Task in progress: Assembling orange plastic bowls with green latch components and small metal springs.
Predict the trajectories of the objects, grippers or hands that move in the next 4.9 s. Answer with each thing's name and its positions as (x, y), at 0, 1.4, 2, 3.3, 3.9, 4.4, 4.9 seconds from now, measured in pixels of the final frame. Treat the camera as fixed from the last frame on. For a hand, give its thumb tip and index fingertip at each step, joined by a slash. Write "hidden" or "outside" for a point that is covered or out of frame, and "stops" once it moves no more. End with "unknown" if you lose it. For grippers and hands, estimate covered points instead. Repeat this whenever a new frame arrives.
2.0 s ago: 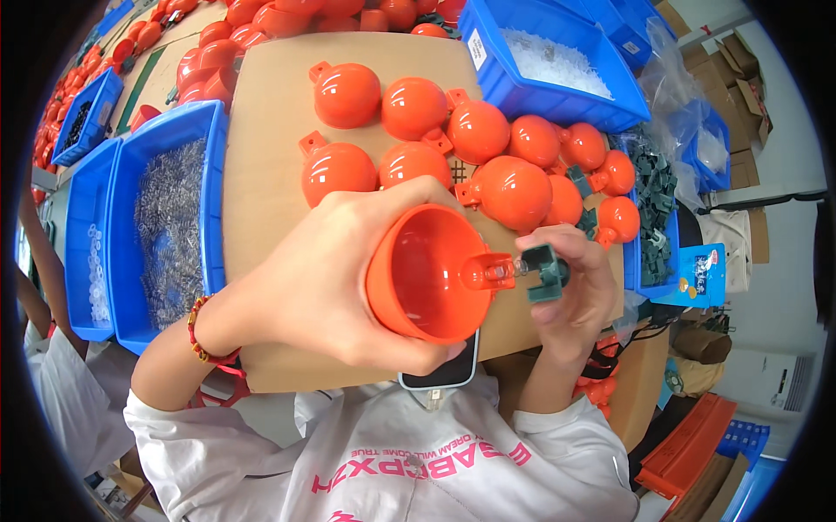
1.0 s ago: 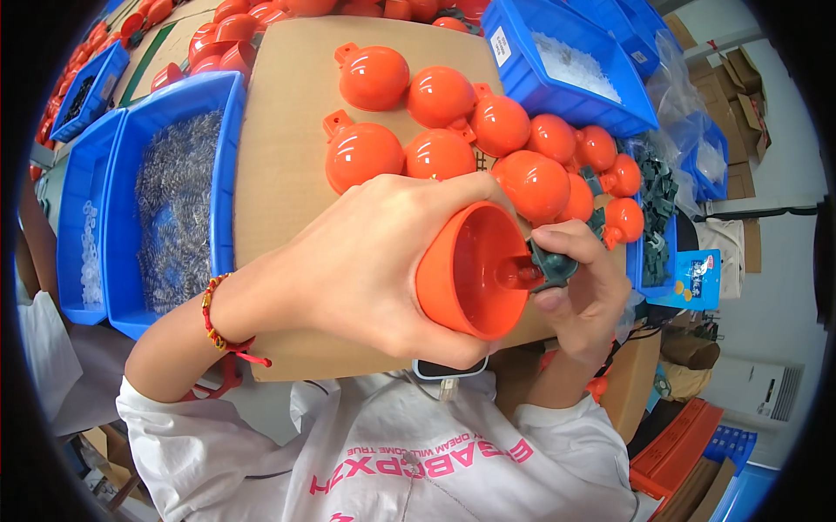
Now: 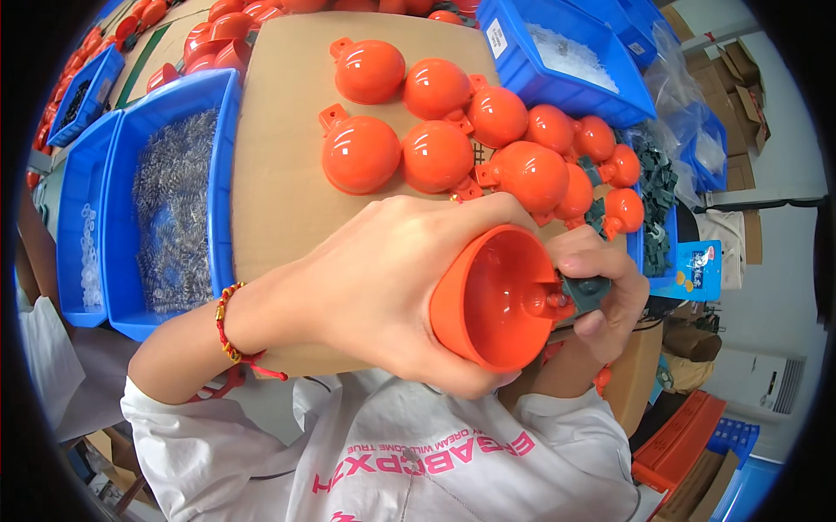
orange plastic bowl: (494, 298) (447, 155) (442, 161) (467, 185) (493, 212) (488, 193) (422, 101)
orange plastic bowl: hidden (440, 255) (476, 258) (487, 296) hidden hidden hidden
green latch: (584, 292) (545, 134) (544, 132) (562, 165) (563, 198) (562, 170) (516, 51)
green latch: hidden (591, 168) (506, 331) (529, 287) (511, 309) hidden hidden
left hand: (482, 366)/(515, 258) (503, 208)/(474, 142) (510, 225)/(469, 125) (512, 273)/(492, 154) (515, 290)/(491, 184) (523, 268)/(493, 166) (464, 162)/(427, 82)
right hand: (584, 341)/(562, 259) (593, 177)/(597, 161) (519, 337)/(509, 313) (520, 302)/(533, 271) (506, 315)/(523, 269) (500, 296)/(523, 247) (455, 189)/(452, 131)

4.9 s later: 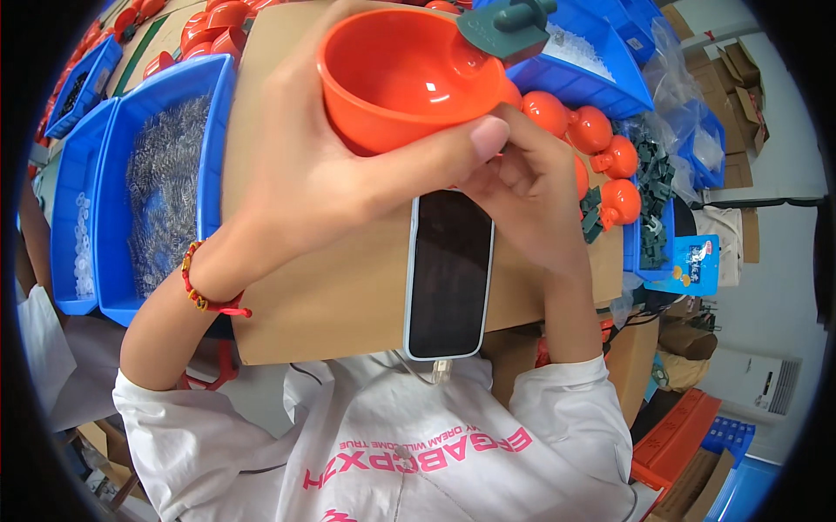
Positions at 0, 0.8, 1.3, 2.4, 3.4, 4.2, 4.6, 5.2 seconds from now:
orange plastic bowl: (411, 76) (349, 56) (352, 59) (379, 60) outside hidden hidden hidden
orange plastic bowl: hidden (373, 165) (374, 163) (377, 147) outside hidden hidden hidden
green latch: (507, 26) (467, 31) (450, 28) (478, 37) outside hidden hidden hidden
green latch: hidden (465, 123) (450, 140) (429, 175) outside hidden hidden hidden
orange plastic bowl: (363, 56) (363, 56) (363, 56) (363, 56) (363, 56) (375, 58) (414, 63) (496, 105)
orange plastic bowl: (434, 71) (434, 71) (434, 71) (434, 71) (434, 71) (443, 68) (496, 63) (572, 94)
left hand: (453, 134)/(418, 59) (359, 79)/(336, 42) (359, 70)/(335, 25) (431, 49)/(415, 66) outside (427, 101)/(457, 39) (462, 96)/(465, 17) (569, 50)/outside
right hand: (446, 166)/(443, 109) (445, 141)/(428, 93) (416, 175)/(417, 108) (403, 180)/(415, 140) (597, 85)/(589, 72) (558, 83)/(547, 74) (493, 129)/(540, 72) (618, 126)/(593, 100)

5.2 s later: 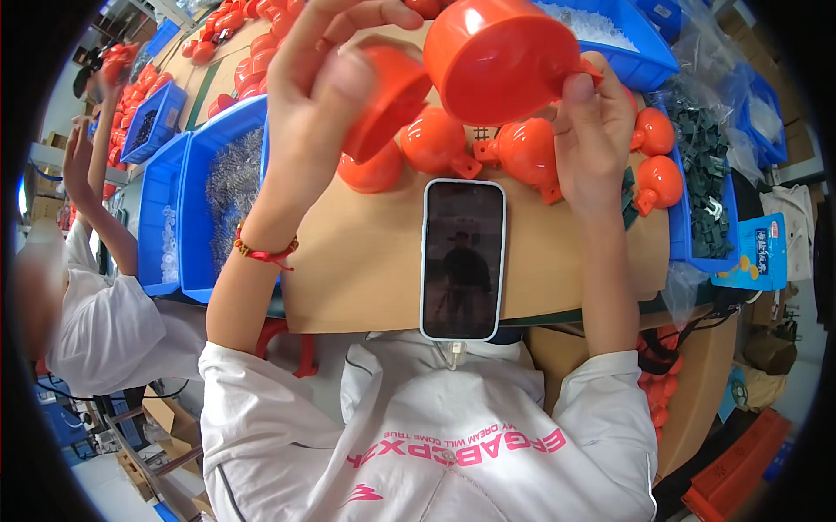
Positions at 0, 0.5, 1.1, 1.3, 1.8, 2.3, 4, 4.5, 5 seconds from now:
orange plastic bowl: (385, 98) (367, 93) (362, 109) (361, 113) (423, 113) (371, 109) (390, 114) (397, 117) (403, 118)
orange plastic bowl: (500, 61) (441, 116) (422, 128) (427, 125) (361, 90) (315, 86) (330, 89) (337, 93) (346, 96)
left hand: (336, 52)/outside (418, 124)/(416, 12) (467, 183)/(450, 52) (473, 197)/(445, 49) (436, 155)/(392, 49) (374, 130)/(350, 52) (372, 122)/(332, 52) (385, 133)/(343, 60) (403, 140)/(357, 58)
right hand: (570, 78)/(545, 61) (520, 76)/(488, 81) (506, 95)/(483, 102) (505, 90)/(490, 107) (426, 147)/(451, 124) (527, 18)/(531, 1) (568, 3)/(571, 9) (570, 6)/(574, 12) (564, 30)/(565, 26)

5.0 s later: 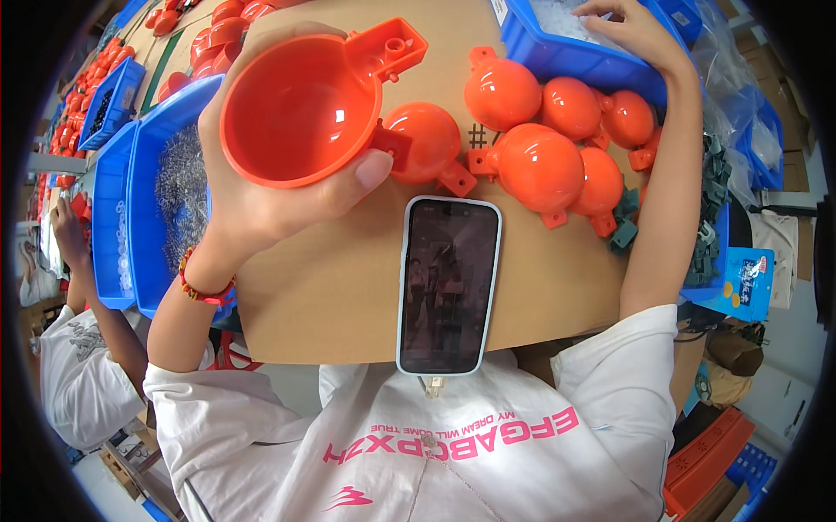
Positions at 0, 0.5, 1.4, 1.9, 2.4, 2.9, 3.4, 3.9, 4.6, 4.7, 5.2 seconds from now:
orange plastic bowl: (389, 146) (390, 147) (394, 150) (394, 150) (395, 152) (396, 162) (410, 189) (426, 279) (422, 324) (422, 322) (417, 311)
orange plastic bowl: (300, 111) (301, 111) (306, 114) (307, 114) (307, 117) (312, 122) (330, 137) (364, 201) (378, 246) (377, 243) (369, 229)
small white plastic plug: hidden hidden hidden hidden hidden outside (620, 13) (520, 59) (415, 119) (418, 116) (429, 98)
left hand: (385, 167)/(327, 37) (386, 166)/(324, 43) (384, 170)/(330, 51) (385, 175)/(332, 51) (389, 178)/(333, 53) (390, 176)/(349, 54) (402, 201)/(366, 74) (414, 292)/(424, 140) (395, 365)/(446, 188) (392, 366)/(443, 188) (394, 359)/(435, 178)
right hand: (585, 23)/(584, 17) (592, 11)/(593, 11) (589, 25)/(592, 23) (588, 30)/(586, 23) (591, 10)/(594, 13) outside (627, 12)/(631, 14) (544, 64)/(532, 59) (429, 126)/(419, 132) (432, 124)/(422, 129) (445, 106)/(427, 113)

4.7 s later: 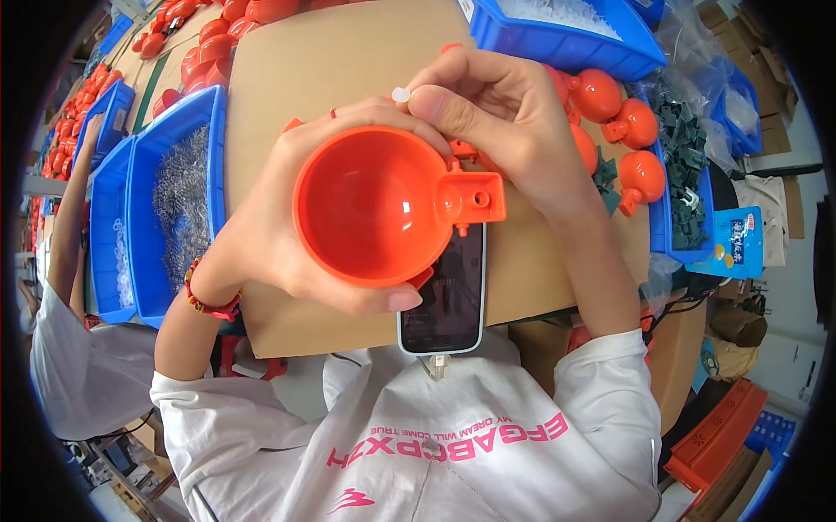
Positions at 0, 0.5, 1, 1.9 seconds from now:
orange plastic bowl: (419, 278) (414, 267) (415, 262) (522, 5)
orange plastic bowl: (372, 206) (364, 193) (369, 189) outside
small white plastic plug: (401, 95) (409, 79) (409, 93) outside
left hand: (394, 324)/(428, 157) (395, 314)/(421, 149) (397, 296)/(417, 142) outside
right hand: (414, 100)/(405, 108) (423, 82)/(409, 93) (428, 98)/(414, 104) outside/(587, 1)

